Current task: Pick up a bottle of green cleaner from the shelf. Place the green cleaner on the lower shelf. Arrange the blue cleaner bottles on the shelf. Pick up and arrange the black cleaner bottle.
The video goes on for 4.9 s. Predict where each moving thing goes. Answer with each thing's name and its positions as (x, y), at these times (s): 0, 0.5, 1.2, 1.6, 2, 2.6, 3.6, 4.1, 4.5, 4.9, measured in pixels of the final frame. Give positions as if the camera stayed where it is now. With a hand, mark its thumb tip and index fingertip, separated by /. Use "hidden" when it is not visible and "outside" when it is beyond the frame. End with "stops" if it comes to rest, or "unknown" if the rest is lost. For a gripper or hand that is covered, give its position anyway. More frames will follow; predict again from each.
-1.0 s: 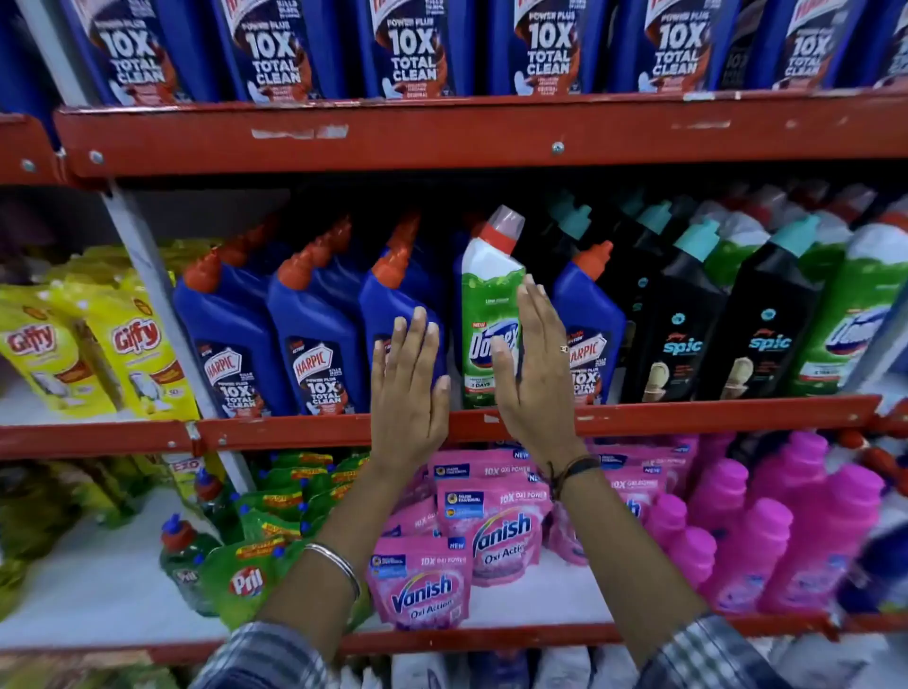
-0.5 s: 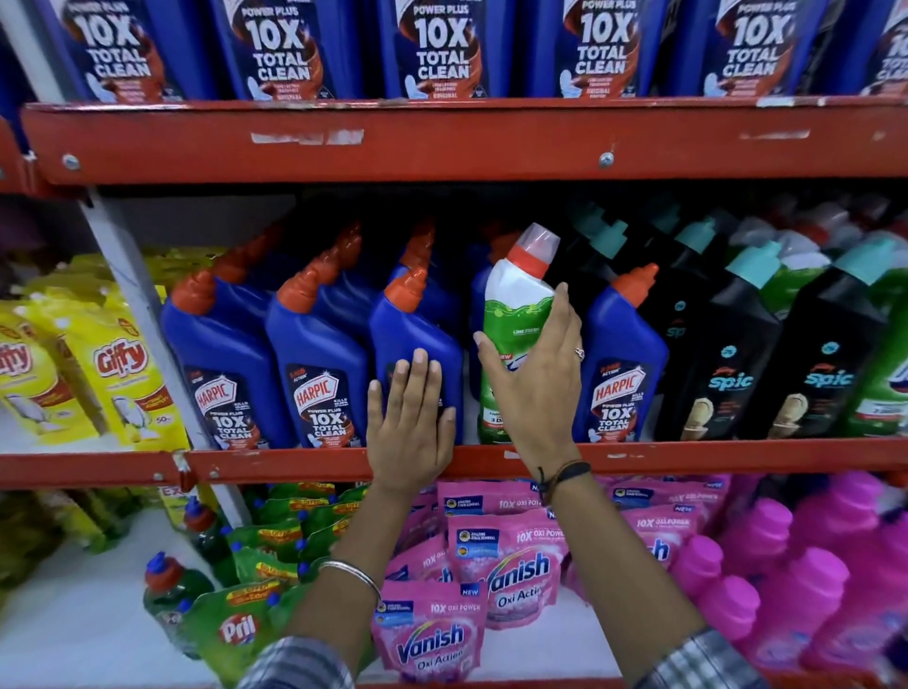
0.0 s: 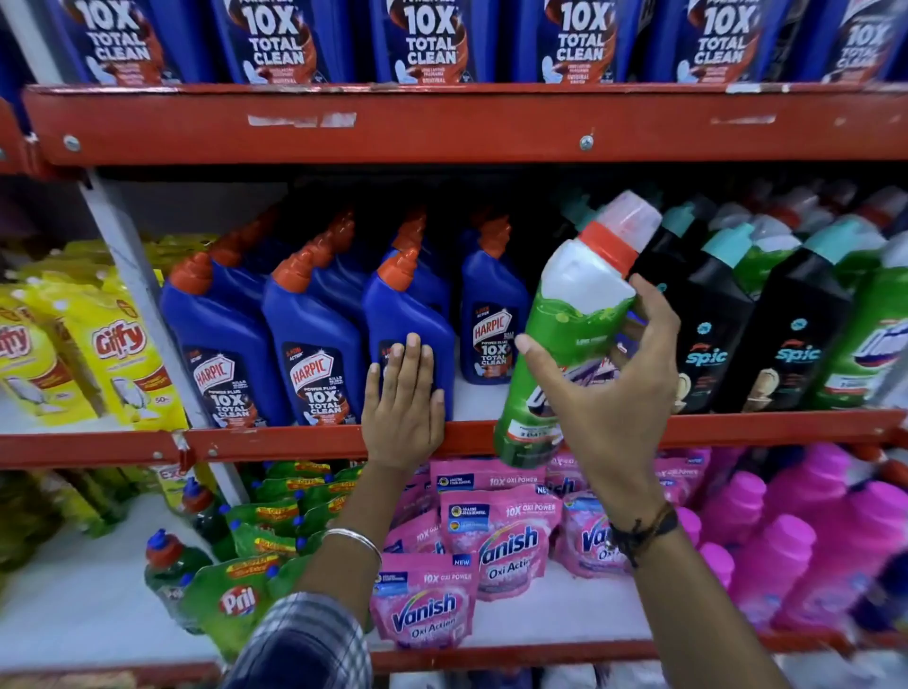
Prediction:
green and white Domex bottle: (572, 335) (563, 519) (539, 567) stops
blue Harpic bottle: (607, 369) (607, 369) (607, 369) (607, 369) (587, 336) (504, 337) (512, 343) stops
black Spic bottle: (794, 324) (794, 324) (794, 324) (794, 324) (794, 324) (794, 324) (794, 324) (815, 338) (851, 333) (662, 317)
right hand: (527, 336)/(633, 280) (534, 527)/(588, 478) (505, 575)/(563, 529) (562, 397)/(644, 374) (541, 377)/(628, 350) (467, 382)/(559, 344) (750, 355)/(842, 347) (748, 353)/(855, 339) (765, 345)/outside (605, 335)/(710, 312)

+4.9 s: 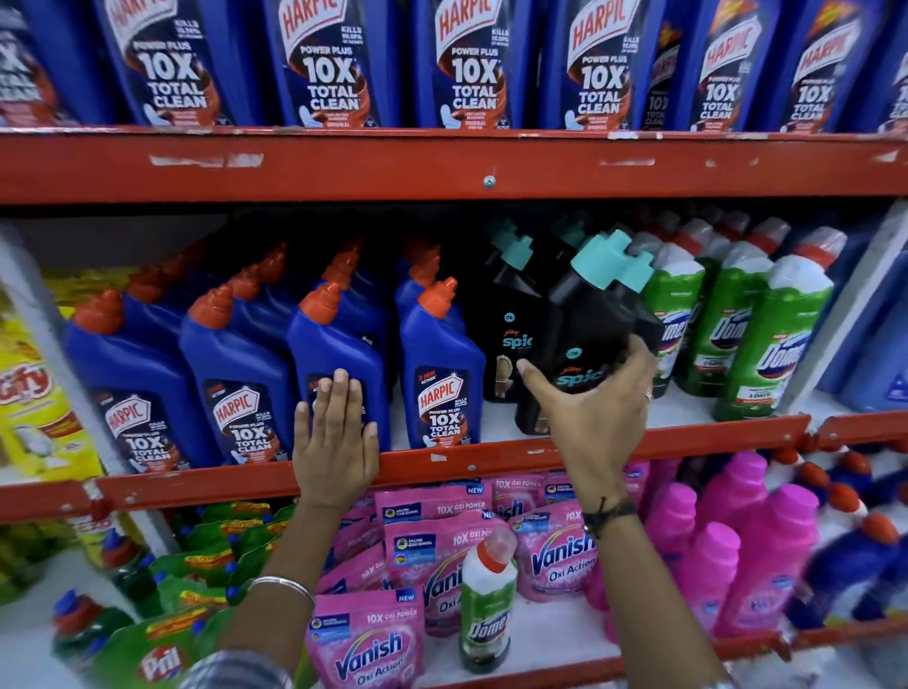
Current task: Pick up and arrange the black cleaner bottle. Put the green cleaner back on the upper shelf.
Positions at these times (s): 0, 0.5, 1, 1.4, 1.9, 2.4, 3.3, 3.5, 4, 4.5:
green and white Domex bottle: (487, 602) (487, 602) (487, 602) (487, 602) (487, 592) (568, 487) (739, 319) (723, 331) (717, 328) (757, 324)
black Spic bottle: (575, 341) (536, 351) stops
left hand: (368, 416)/(346, 374) (368, 418)/(346, 376) (368, 417)/(348, 378) (367, 418)/(345, 379) (367, 418)/(344, 380) (367, 417)/(345, 377) (367, 417)/(346, 374) (367, 417)/(346, 374) (367, 418)/(346, 376) (372, 396)/(357, 351)
right hand: (523, 360)/(619, 335) (493, 369)/(580, 345) (503, 396)/(571, 379) (466, 577)/(526, 539) (459, 614)/(504, 577) (532, 500)/(587, 468) (695, 332)/(771, 314) (677, 339)/(742, 324) (674, 333)/(732, 319) (655, 309)/(679, 290)

